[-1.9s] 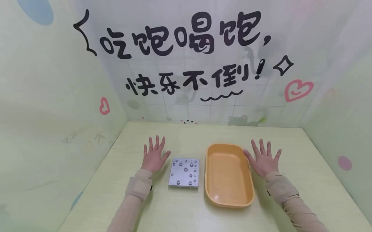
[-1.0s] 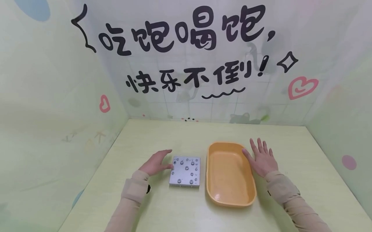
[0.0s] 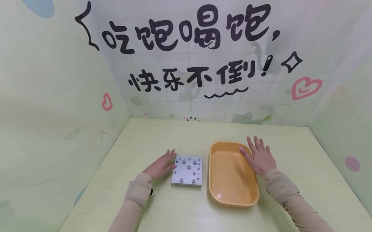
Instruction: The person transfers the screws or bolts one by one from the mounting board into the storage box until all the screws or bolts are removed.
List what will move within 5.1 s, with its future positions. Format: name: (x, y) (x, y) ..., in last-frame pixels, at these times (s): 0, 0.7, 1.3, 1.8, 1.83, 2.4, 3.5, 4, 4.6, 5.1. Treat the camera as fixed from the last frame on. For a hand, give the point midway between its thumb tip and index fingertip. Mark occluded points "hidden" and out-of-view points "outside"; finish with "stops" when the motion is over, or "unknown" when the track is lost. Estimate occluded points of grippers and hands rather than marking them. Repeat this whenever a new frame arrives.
right hand: (239, 143) (223, 133) (190, 128) (177, 147) (177, 148) (175, 157) (175, 155) (174, 156) (175, 156) (176, 153)

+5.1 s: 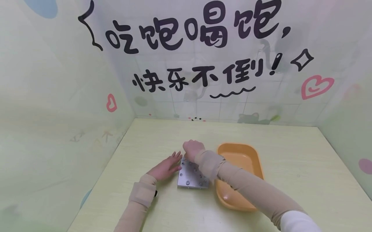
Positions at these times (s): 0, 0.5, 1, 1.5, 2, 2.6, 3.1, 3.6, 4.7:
small dark metal screw: hidden (193, 149) (210, 143) (225, 141) (228, 148) (225, 157) (223, 167) (223, 167) hidden
right hand: (182, 154) (189, 147) (206, 141) (221, 139) (224, 147) (222, 154) (221, 154) unknown

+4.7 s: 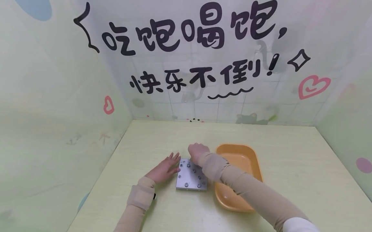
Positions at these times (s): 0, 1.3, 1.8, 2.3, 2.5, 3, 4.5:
small dark metal screw: hidden hidden hidden hidden hidden (200, 153) (230, 159)
right hand: (187, 157) (187, 160) (188, 160) (188, 157) (188, 156) (197, 149) (225, 156)

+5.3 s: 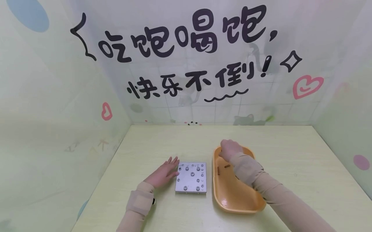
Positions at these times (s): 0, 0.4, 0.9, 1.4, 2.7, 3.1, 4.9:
small dark metal screw: (202, 166) (202, 166) (202, 166) hidden hidden hidden (219, 160)
right hand: (216, 154) (207, 151) (200, 156) (197, 161) (197, 163) (196, 160) (216, 156)

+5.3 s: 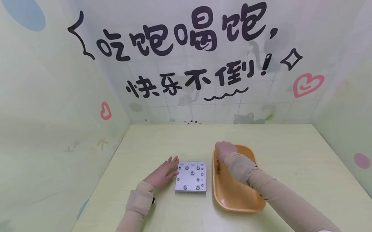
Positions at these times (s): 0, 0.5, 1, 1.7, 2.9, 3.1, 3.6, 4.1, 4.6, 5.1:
small dark metal screw: (202, 174) (202, 174) (202, 174) hidden hidden hidden hidden (211, 160) (223, 159) (227, 163)
right hand: (213, 155) (205, 155) unknown

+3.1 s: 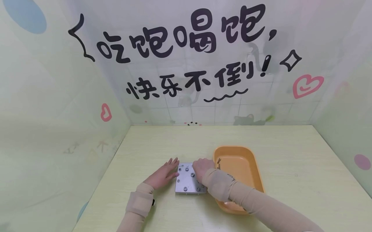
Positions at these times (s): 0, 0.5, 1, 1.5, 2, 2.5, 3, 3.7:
small dark metal screw: hidden hidden (211, 161) (223, 160) (227, 164) (222, 172) stops
right hand: (194, 173) (196, 169) (207, 157) (219, 157) (222, 160) (217, 159) (210, 159) (193, 171)

